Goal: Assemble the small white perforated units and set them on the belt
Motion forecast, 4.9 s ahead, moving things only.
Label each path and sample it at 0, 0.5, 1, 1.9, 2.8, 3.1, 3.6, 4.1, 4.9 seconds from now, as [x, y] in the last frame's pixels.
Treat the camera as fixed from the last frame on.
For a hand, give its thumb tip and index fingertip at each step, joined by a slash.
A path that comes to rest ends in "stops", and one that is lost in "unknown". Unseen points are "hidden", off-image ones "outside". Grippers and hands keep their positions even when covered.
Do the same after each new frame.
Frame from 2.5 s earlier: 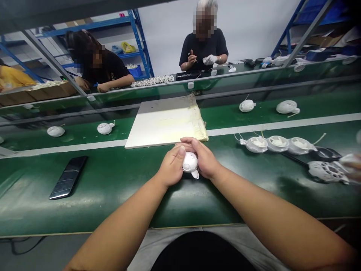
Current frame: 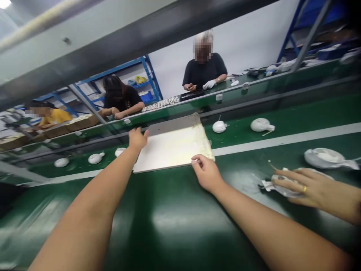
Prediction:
small white perforated unit: [219, 126] [214, 124] [173, 205] [186, 209] [188, 215] [183, 197] [136, 179] [102, 166] [102, 166]
small white perforated unit: [260, 125] [260, 125] [260, 125] [260, 125] [260, 125] [260, 125] [260, 125] [232, 129] [180, 212]
left hand: [150, 132]/[144, 129] [213, 132]/[209, 119] [180, 175]/[185, 164] [188, 178]/[201, 184] [207, 207]/[208, 181] [191, 182]/[189, 166] [134, 138]/[131, 138] [221, 132]/[213, 127] [183, 174]/[195, 172]
right hand: [193, 161]/[191, 162] [199, 160]/[197, 157] [185, 182]/[183, 175] [204, 170]/[193, 161] [195, 174]/[188, 165] [198, 164]/[193, 157] [195, 160]/[193, 157] [203, 155]/[200, 157] [203, 162]/[193, 165]

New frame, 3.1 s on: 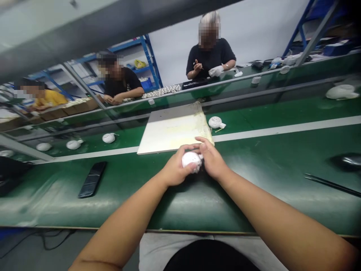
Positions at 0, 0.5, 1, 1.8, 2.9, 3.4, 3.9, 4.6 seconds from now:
small white perforated unit: [191, 160] [151, 148] [116, 137] stops
small white perforated unit: [215, 122] [215, 122] [221, 116] [193, 158] [194, 157] [202, 165] [179, 141] [176, 156]
left hand: [192, 160]/[190, 147] [137, 121]/[133, 122] [221, 120]/[213, 115] [186, 151]/[197, 151] [197, 158]/[199, 150] [208, 172]/[211, 154] [181, 147]/[175, 135] [187, 164]/[179, 152]
right hand: [200, 144]/[195, 140] [196, 143]/[194, 141] [203, 139]/[200, 141] [205, 142]/[194, 146] [200, 151]/[197, 137] [205, 146]/[194, 146] [210, 136]/[202, 138] [196, 145]/[195, 150]

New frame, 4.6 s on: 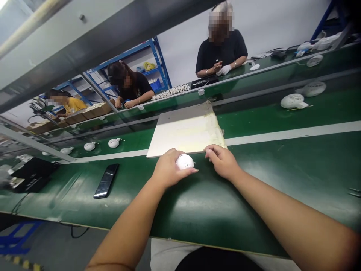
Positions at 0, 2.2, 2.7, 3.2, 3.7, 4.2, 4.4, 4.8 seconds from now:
small white perforated unit: [184, 163] [115, 144] stops
small white perforated unit: [293, 101] [263, 107] [254, 105] [258, 130] [216, 152] [224, 162] [236, 171] [226, 161]
right hand: [206, 150]/[205, 155] [257, 122]/[255, 116] [253, 116]/[257, 117] [274, 133]/[268, 137] [232, 149]/[226, 144] [245, 144]/[233, 143] [251, 143]/[231, 141] [234, 152]/[225, 145]

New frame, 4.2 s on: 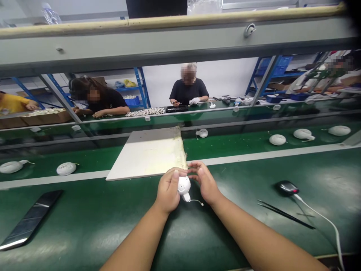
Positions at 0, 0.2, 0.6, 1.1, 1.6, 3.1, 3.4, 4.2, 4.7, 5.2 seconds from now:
small white perforated unit: [183, 184] [192, 193] [186, 183] [189, 191] [194, 200] [96, 156] stops
small white perforated unit: [203, 133] [203, 133] [203, 133] [203, 133] [203, 133] [191, 129] [193, 142] [192, 189] [201, 196] [188, 181]
left hand: [178, 172]/[187, 177] [188, 177]/[198, 184] [185, 173]/[190, 168] [199, 201]/[195, 179] [204, 205]/[203, 184] [190, 137]/[191, 135] [189, 137]/[186, 141] [183, 175]/[191, 178] [193, 182]/[202, 188] [175, 172]/[182, 168]
right hand: [197, 168]/[190, 167] [201, 168]/[189, 165] [189, 175]/[184, 168] [200, 171]/[192, 163] [195, 175]/[183, 174] [191, 170]/[189, 174] [196, 167]/[199, 156] [201, 167]/[192, 169] [198, 174]/[188, 172] [184, 192]/[189, 164]

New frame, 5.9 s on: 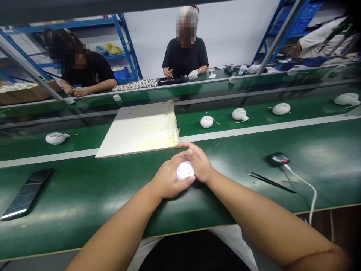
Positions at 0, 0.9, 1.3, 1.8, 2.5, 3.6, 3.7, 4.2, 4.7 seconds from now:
small white perforated unit: [186, 172] [51, 128] stops
small white perforated unit: [207, 121] [207, 121] [205, 119] [196, 159] [192, 165] [179, 160] [187, 166] [193, 171] [100, 131]
left hand: [194, 179]/[194, 157] [126, 117]/[121, 117] [197, 129]/[194, 118] [167, 147]/[176, 142] [175, 152]/[192, 158] [184, 163]/[183, 151] [191, 173]/[191, 154] [197, 176]/[197, 160] [106, 121]/[105, 127]
right hand: [186, 149]/[178, 148] [184, 142]/[181, 146] [194, 138]/[193, 134] [174, 157]/[172, 149] [192, 145]/[181, 144] [194, 148]/[188, 136] [198, 142]/[187, 137] [191, 147]/[181, 146] [186, 141]/[182, 141]

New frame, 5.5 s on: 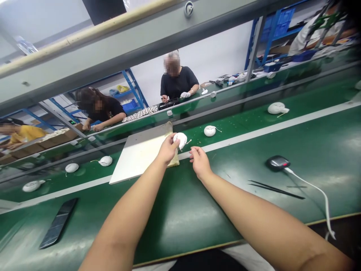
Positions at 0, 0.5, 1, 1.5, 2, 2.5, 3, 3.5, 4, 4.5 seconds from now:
small white perforated unit: [180, 140] [158, 185] [167, 186] [160, 175] [172, 182] [174, 183] [110, 166] [105, 161] stops
small white perforated unit: [210, 131] [210, 131] [210, 131] [210, 131] [210, 131] [210, 131] [210, 131] [180, 140] [167, 170] [146, 194]
left hand: [181, 139]/[178, 134] [162, 169]/[175, 166] [173, 171]/[187, 177] [162, 167]/[171, 157] [188, 186]/[188, 168] [190, 185]/[188, 168] [110, 155]/[111, 159] [185, 146]/[187, 136] [168, 156]/[173, 154] [167, 165]/[178, 167]
right hand: [192, 148]/[189, 149] [173, 175]/[172, 170] [185, 164]/[177, 161] [172, 173]/[174, 163] [180, 163]/[175, 163] [177, 165]/[176, 164] [180, 158]/[180, 159] [184, 156]/[183, 156] [174, 169]/[175, 156] [184, 156]/[179, 156]

